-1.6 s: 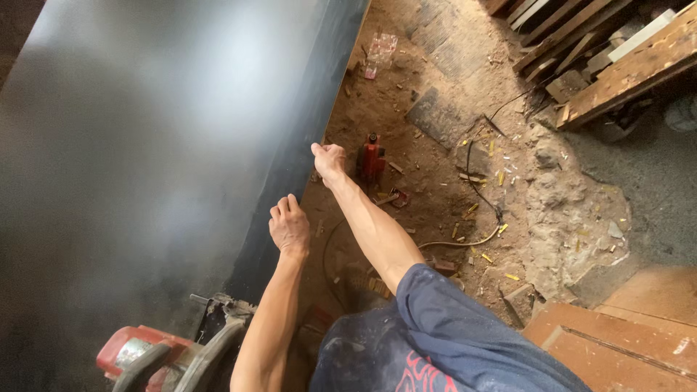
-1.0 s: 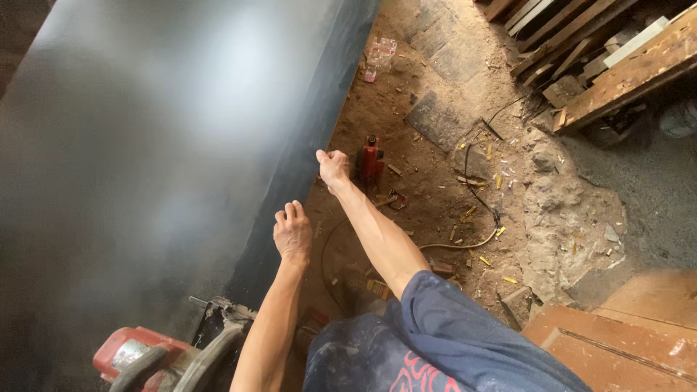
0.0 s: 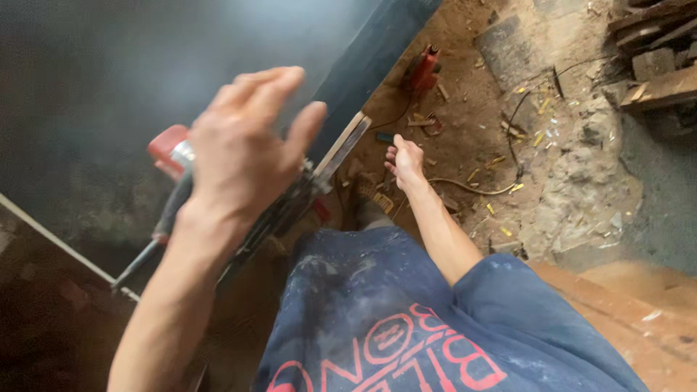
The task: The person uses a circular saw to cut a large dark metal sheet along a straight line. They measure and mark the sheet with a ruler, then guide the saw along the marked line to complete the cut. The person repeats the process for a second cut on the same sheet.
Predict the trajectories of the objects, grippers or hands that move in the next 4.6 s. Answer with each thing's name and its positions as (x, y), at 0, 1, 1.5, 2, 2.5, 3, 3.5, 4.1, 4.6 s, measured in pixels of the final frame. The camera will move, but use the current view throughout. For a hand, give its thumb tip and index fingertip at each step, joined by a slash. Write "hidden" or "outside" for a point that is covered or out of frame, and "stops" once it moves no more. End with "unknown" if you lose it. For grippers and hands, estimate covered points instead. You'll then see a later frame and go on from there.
red circular saw with cord: (185, 166) (185, 166) (185, 166) (185, 166) (185, 166) (185, 166) (243, 178) (245, 172) (254, 156)
left hand: (317, 108)/(290, 76) (119, 312)/(137, 302) (129, 344)/(119, 334) (256, 327)/(250, 293) (187, 329)/(189, 319) (208, 266)/(211, 238) (210, 273)/(216, 244) stops
right hand: (397, 136)/(393, 140) (246, 273)/(253, 264) (214, 306)/(219, 297) (286, 270)/(293, 265) (263, 299)/(270, 294) (144, 209)/(204, 208) (192, 158)/(212, 161) (207, 162)/(210, 165) (223, 144)/(220, 148)

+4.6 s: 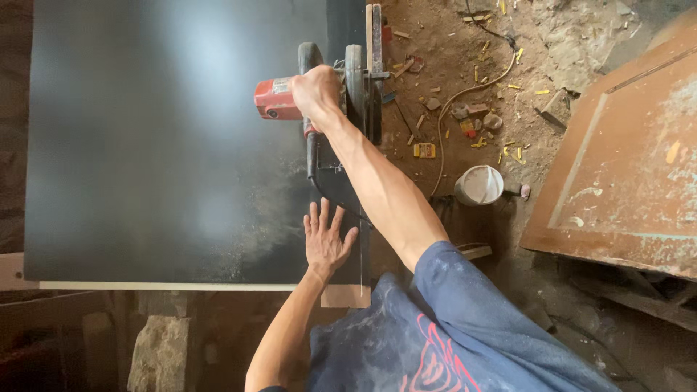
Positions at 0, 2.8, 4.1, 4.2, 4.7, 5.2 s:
red circular saw with cord: (325, 94) (326, 86) (328, 24) (327, 17) outside outside
left hand: (355, 229)/(339, 204) (388, 192)/(378, 181) (352, 187)/(340, 168) (352, 187)/(340, 168) (352, 186)/(340, 169) (355, 148)/(346, 129)
right hand: (301, 87)/(302, 91) (288, 57)/(288, 69) (299, 18)/(298, 24) (298, 12)/(298, 20) outside outside

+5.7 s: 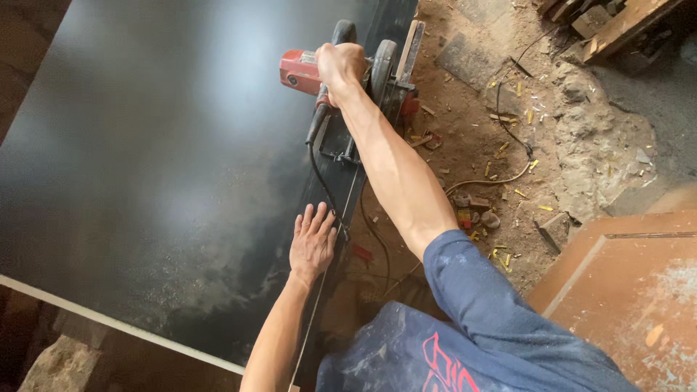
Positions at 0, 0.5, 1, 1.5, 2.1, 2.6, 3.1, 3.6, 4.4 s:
red circular saw with cord: (348, 76) (356, 50) (364, 28) (367, 14) (367, 19) (371, 5) (371, 3) outside outside
left hand: (333, 230)/(331, 211) (337, 231)/(332, 211) (335, 231)/(332, 212) (338, 219)/(334, 202) (353, 151)/(354, 134) stops
right hand: (325, 56)/(323, 63) (335, 34)/(337, 38) (341, 9)/(342, 16) outside/(344, 6) outside/(347, 7) outside outside outside outside

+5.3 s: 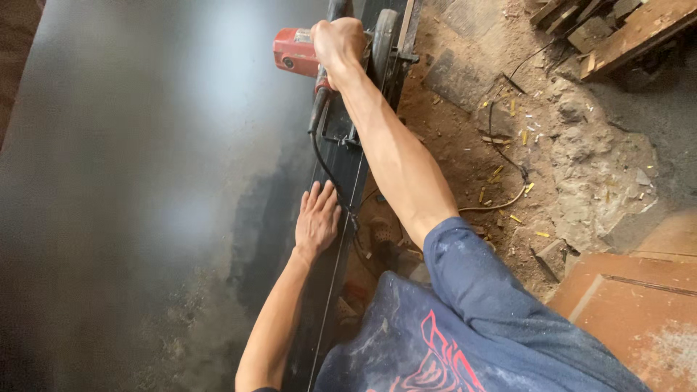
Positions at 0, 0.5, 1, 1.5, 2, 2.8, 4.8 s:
red circular saw with cord: (345, 54) (349, 50) (350, 32) (354, 16) (351, 8) outside outside
left hand: (337, 212)/(334, 192) (339, 208)/(336, 188) (339, 207)/(337, 186) (340, 207)/(338, 186) (339, 189)/(337, 169) (346, 155)/(339, 133) (354, 141)/(347, 120)
right hand: (322, 40)/(323, 48) (325, 32)/(322, 39) (328, 16)/(332, 19) outside/(331, 5) outside outside outside

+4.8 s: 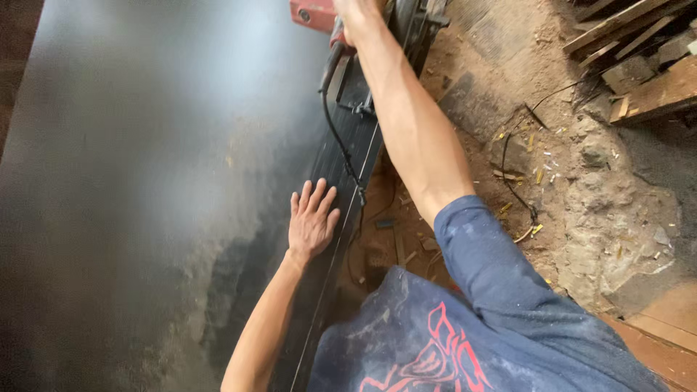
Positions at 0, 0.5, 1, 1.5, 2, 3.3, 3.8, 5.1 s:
red circular saw with cord: (365, 27) (370, 6) outside outside outside outside outside hidden
left hand: (337, 212)/(332, 188) (350, 176)/(349, 152) (350, 176)/(349, 153) (351, 175)/(350, 152) (352, 172)/(352, 149) (372, 110)/(371, 85) (372, 109)/(372, 85) (397, 69)/(397, 42)
right hand: outside/(332, 3) outside outside outside outside outside outside unknown

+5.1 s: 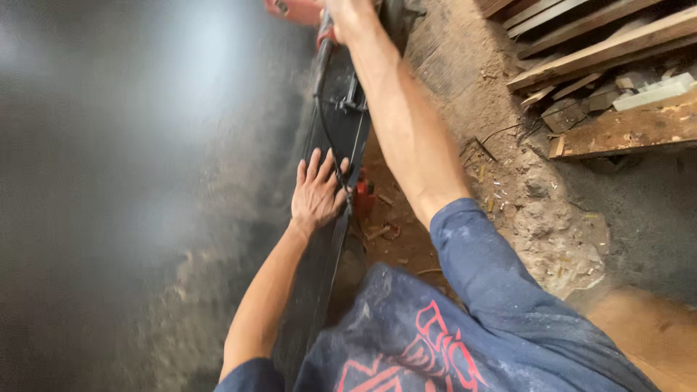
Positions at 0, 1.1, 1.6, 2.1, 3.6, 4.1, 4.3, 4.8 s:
red circular saw with cord: hidden outside hidden hidden (501, 124) (514, 87) (479, 72) (381, 38)
left hand: (347, 188)/(345, 159) (348, 191)/(347, 167) (350, 190)/(348, 166) (350, 189)/(349, 164) (434, 143)/(425, 127) (348, 152)/(338, 136) (341, 169)/(330, 147) (341, 178)/(327, 151)

